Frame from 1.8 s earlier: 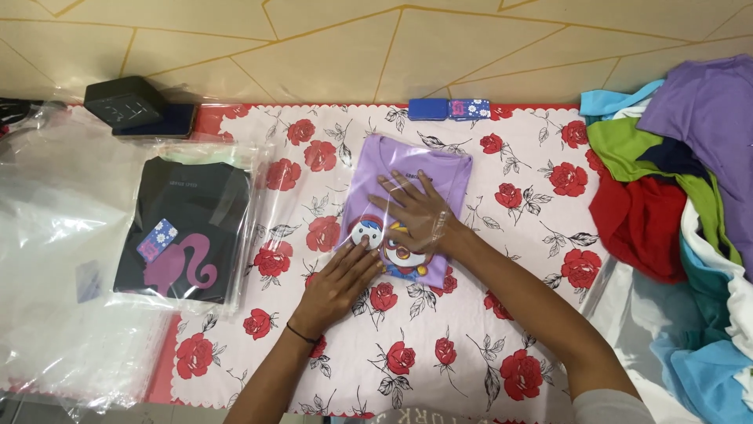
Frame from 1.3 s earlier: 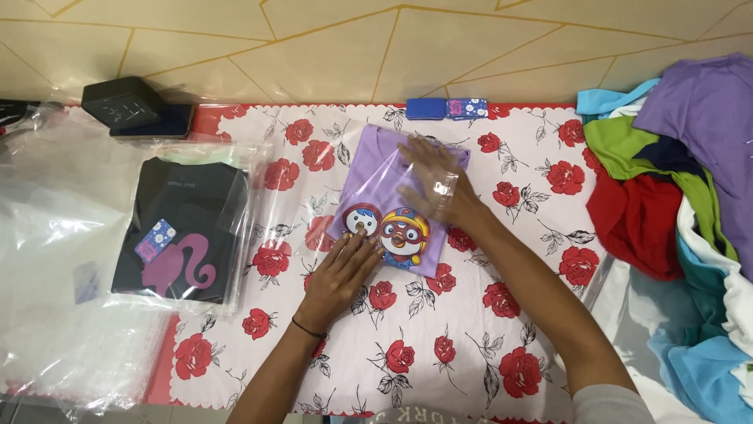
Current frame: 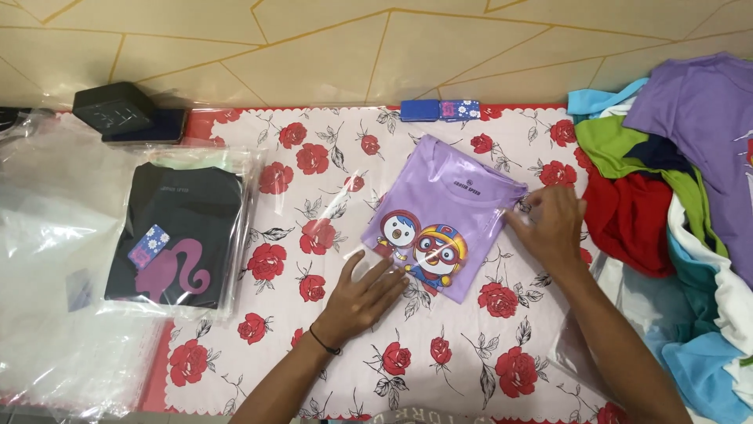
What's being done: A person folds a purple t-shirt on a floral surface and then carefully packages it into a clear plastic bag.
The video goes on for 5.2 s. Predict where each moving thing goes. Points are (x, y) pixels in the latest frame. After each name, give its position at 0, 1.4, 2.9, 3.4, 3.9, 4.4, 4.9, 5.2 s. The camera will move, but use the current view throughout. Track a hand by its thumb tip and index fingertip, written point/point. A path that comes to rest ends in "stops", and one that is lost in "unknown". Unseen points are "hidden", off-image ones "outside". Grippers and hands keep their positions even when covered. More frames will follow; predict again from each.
folded purple cartoon t-shirt: (442, 217) (398, 202) (368, 203) (357, 185) (354, 183) (355, 184) (356, 185) (358, 208)
clear plastic bag: (406, 194) (397, 200) (399, 232) (400, 231) (402, 231) (399, 230) (404, 229) (399, 221)
left hand: (399, 292)/(409, 283) (397, 302)/(395, 300) (399, 312)/(397, 318) (399, 311)/(397, 318) (401, 312)/(397, 319) (405, 323)/(398, 303) (348, 252)/(325, 220) (353, 261)/(340, 244)
right hand: (504, 210)/(529, 203) (392, 241)/(380, 208) (360, 244)/(350, 206) (346, 226)/(339, 189) (341, 223)/(334, 186) (378, 244)/(380, 198) (441, 308)/(441, 251) (492, 277)/(495, 220)

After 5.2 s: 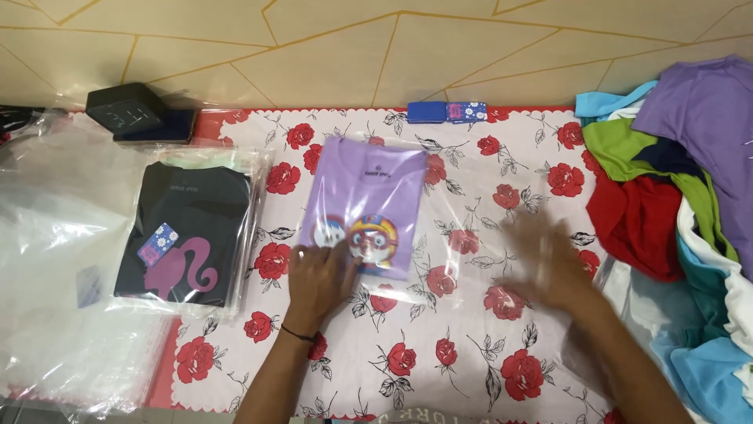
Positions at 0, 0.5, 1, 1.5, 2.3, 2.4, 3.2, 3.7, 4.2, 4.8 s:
folded purple cartoon t-shirt: (365, 208) (368, 219) (373, 227) (407, 265) (434, 285) stops
clear plastic bag: (406, 221) (413, 217) (412, 214) (434, 231) (426, 247) (430, 246) (427, 247) (428, 247) (432, 268) (433, 271)
left hand: (360, 261)/(347, 244) (343, 250)/(343, 226) (361, 264)/(348, 229) (388, 285)/(378, 265) (383, 284)/(377, 261) (377, 275)/(374, 257) (344, 225)/(331, 231) (346, 223)/(340, 220) (348, 217)/(351, 200) (352, 228)/(353, 207)
right hand: (498, 279)/(502, 222) (468, 257)/(476, 216) (411, 317)/(399, 275) (455, 298)/(460, 287) (478, 272)/(463, 239) (489, 260)/(473, 232) (498, 200)/(506, 198) (500, 203)/(508, 185) (517, 206)/(509, 189) (521, 221)/(518, 206)

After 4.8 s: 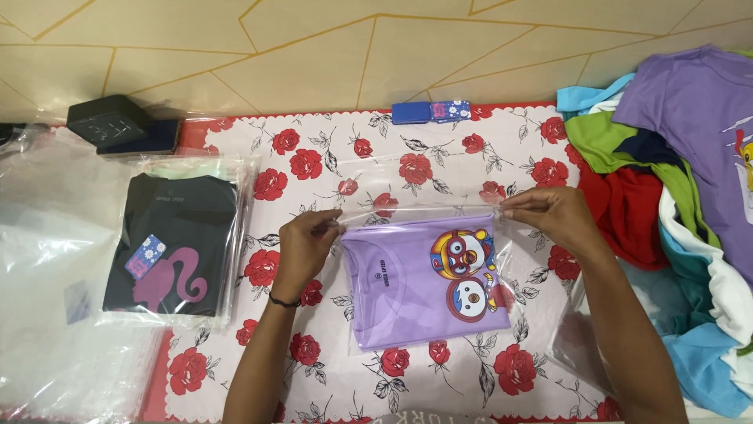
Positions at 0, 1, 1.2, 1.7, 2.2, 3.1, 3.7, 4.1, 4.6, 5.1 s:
folded purple cartoon t-shirt: (424, 280) (425, 275) (424, 276) (422, 272) (417, 269) (418, 232) (407, 252) stops
clear plastic bag: (422, 271) (424, 272) (423, 272) (423, 270) (421, 266) (422, 225) (412, 252) stops
left hand: (341, 232)/(340, 211) (345, 226)/(340, 213) (360, 245)/(351, 229) (360, 247)/(350, 234) (334, 230)/(331, 221) (318, 212)/(307, 216) (344, 193)/(337, 185) (358, 191)/(347, 182) (359, 234)/(350, 211) (356, 248)/(333, 234)
right hand: (508, 217)/(503, 202) (505, 205)/(500, 194) (504, 205)/(499, 192) (493, 233)/(490, 215) (515, 248)/(521, 213) (514, 242)/(501, 228) (495, 232)/(489, 223) (485, 236)/(481, 233) (503, 224)/(512, 197) (483, 229)/(482, 208)

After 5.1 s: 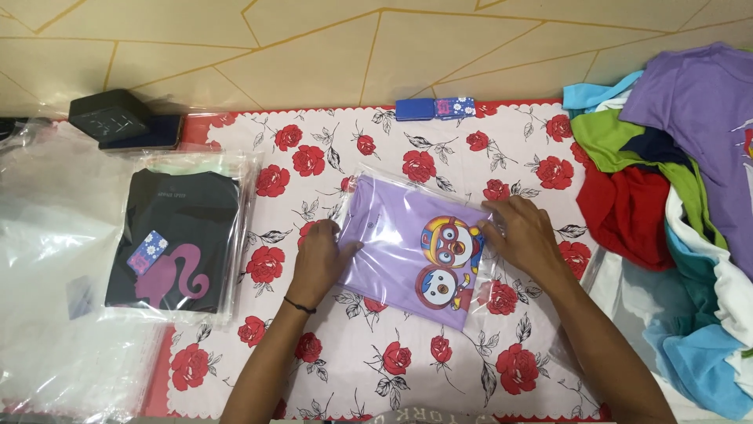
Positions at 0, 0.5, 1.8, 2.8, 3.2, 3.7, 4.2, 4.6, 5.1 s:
folded purple cartoon t-shirt: (409, 250) (397, 256) (367, 233) (356, 242) stops
clear plastic bag: (413, 249) (404, 254) (394, 231) (398, 238) stops
left hand: (357, 244)/(334, 230) (335, 216)/(314, 207) (308, 205)/(299, 208) (305, 213)/(289, 201) (302, 209)/(288, 197) (304, 211)/(301, 190) (316, 210)/(303, 183) stops
right hand: (486, 226)/(485, 205) (481, 247)/(475, 247) (487, 251)/(492, 224) (484, 231)/(479, 221) (516, 240)/(526, 199) (483, 247)/(481, 211) (461, 137)/(458, 120) (454, 116)/(450, 109) (470, 105)/(466, 111)

